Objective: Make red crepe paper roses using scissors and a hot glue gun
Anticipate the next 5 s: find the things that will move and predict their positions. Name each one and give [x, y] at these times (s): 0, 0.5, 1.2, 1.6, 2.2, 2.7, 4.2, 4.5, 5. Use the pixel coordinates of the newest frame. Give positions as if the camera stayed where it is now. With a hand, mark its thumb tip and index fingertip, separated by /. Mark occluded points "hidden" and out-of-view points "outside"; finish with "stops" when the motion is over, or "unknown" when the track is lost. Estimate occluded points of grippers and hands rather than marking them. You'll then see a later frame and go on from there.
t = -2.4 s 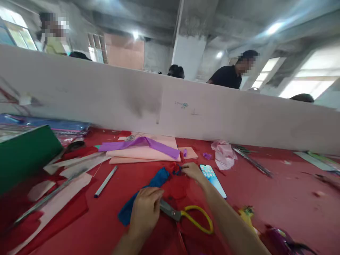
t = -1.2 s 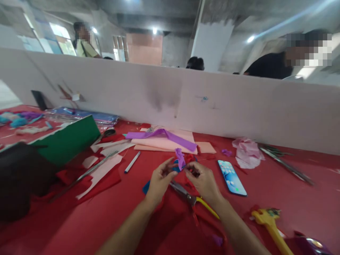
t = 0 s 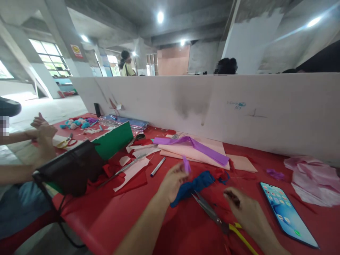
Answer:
small purple crepe paper scrap: [186, 166] [158, 136] stops
small red crepe paper strip: hidden hidden hidden hidden [232, 167] [244, 162] [206, 182] stops
thin wooden toothpick: hidden hidden [195, 180] [193, 176] [190, 171] [194, 171] hidden [196, 177] [192, 176]
left hand: [188, 175]/[188, 168] [205, 189]/[208, 186] [207, 189]/[205, 192] [198, 180]/[196, 183] [199, 180]/[197, 184] [200, 181]/[200, 184] [208, 190]/[206, 188] [209, 189]/[204, 192] [208, 190]/[201, 190]
right hand: [226, 195]/[225, 197] [216, 196]/[214, 199] [216, 196]/[212, 197] [243, 182]/[244, 182] [236, 175]/[238, 174] [248, 177]/[246, 171] [210, 200]/[207, 199] [207, 200]/[206, 203] [206, 200]/[206, 202]

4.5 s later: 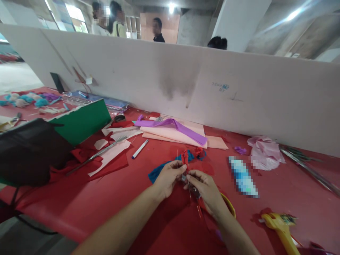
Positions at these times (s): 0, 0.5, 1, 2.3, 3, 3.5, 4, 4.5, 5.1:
small red crepe paper strip: [185, 159] [186, 160] [186, 161] [182, 161] [177, 157] hidden hidden hidden hidden
long bundle of wire stems in clear wrap: [104, 151] [104, 151] [104, 151] [104, 151] [104, 151] [101, 151] [99, 150] [97, 150] [91, 155]
left hand: [189, 165]/[184, 168] [188, 167]/[181, 167] [187, 165]/[183, 165] [188, 166]/[183, 168] [179, 155]/[179, 162] unknown

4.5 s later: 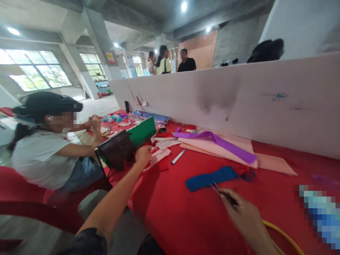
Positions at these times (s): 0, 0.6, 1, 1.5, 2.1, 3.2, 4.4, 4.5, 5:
blue crepe paper strip: [211, 178] [211, 178] [213, 178] [198, 155] [202, 156] [196, 167] stops
red paper rose with blue leaves: [245, 173] [245, 173] [245, 173] [245, 173] [251, 171] [244, 187] [244, 187] [245, 187] [240, 189]
left hand: [149, 151]/[149, 151] [192, 169]/[192, 166] [195, 174]/[194, 174] [191, 159]/[191, 161] [195, 162]/[194, 163] [220, 165]/[242, 178] [228, 173]/[231, 171] [226, 173]/[229, 172] [230, 180]/[229, 174]
right hand: [220, 194]/[217, 192] [229, 204]/[219, 199] [259, 241]/[252, 221] [259, 186]/[254, 182] [254, 172]/[250, 168] [242, 193]/[241, 188] [241, 194]/[241, 187] [240, 194]/[240, 187] [238, 196]/[238, 189]

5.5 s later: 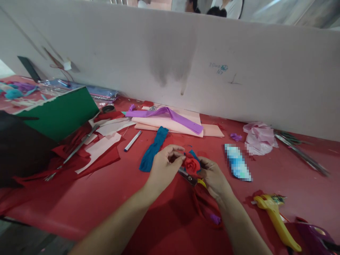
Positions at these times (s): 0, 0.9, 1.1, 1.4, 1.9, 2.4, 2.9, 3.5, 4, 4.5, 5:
red paper rose with blue leaves: [191, 165] [194, 163] [195, 164] [194, 166] [195, 166] [199, 164] [198, 162] [196, 161] [199, 160] [195, 165] [186, 158]
left hand: [183, 157]/[184, 152] [187, 160]/[186, 156] [186, 160]/[186, 155] [184, 157]/[190, 156] [182, 154]/[185, 152] [184, 164]/[190, 161] [186, 164]/[189, 163] [184, 165]/[186, 164] [192, 164]/[193, 163] [192, 167]/[189, 165] [191, 164]/[185, 161]
right hand: [190, 168]/[189, 162] [193, 169]/[192, 162] [194, 169]/[193, 162] [190, 171]/[192, 165] [190, 169]/[190, 162] [195, 167]/[195, 161] stops

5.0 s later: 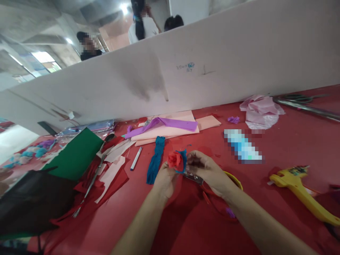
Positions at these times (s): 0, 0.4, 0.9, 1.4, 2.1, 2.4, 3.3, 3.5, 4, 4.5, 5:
red paper rose with blue leaves: [176, 161] [176, 158] [181, 156] [182, 157] [186, 156] [177, 153] [185, 155] [185, 156] [179, 155] [182, 159] [184, 160]
left hand: [185, 164]/[180, 163] [178, 161]/[179, 156] [176, 163]/[178, 159] [177, 163]/[179, 157] [179, 161]/[179, 160] [179, 159]/[175, 159] [180, 161]/[178, 160] [182, 162]/[181, 156] [183, 163]/[179, 160] [187, 167]/[185, 161] [188, 167]/[186, 165]
right hand: [185, 168]/[188, 161] [186, 165]/[184, 165] [186, 163]/[187, 168] [184, 165]/[190, 174] [187, 165]/[185, 170] [184, 166]/[182, 172] [190, 160]/[192, 163] [191, 161]/[194, 161] [191, 160]/[190, 160] [189, 162]/[191, 169] [188, 167]/[190, 171]

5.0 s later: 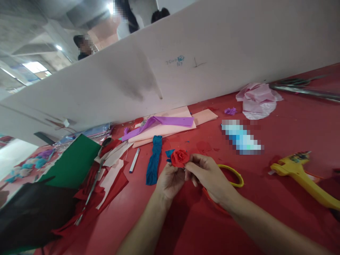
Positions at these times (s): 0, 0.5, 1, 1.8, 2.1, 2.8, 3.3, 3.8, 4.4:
left hand: [184, 165]/[183, 163] [183, 163]/[180, 167] [183, 164]/[179, 157] [184, 164]/[180, 161] [185, 164]/[181, 163] [185, 163]/[183, 163] [184, 163]/[183, 160] [181, 166]/[177, 159] [183, 165]/[179, 156]
right hand: [185, 165]/[186, 169] [185, 163]/[186, 173] [188, 162]/[188, 166] [184, 160]/[183, 159] [184, 161]/[183, 163] [188, 163]/[189, 168] [191, 154]/[188, 166] [192, 152]/[192, 161] [182, 163]/[183, 160]

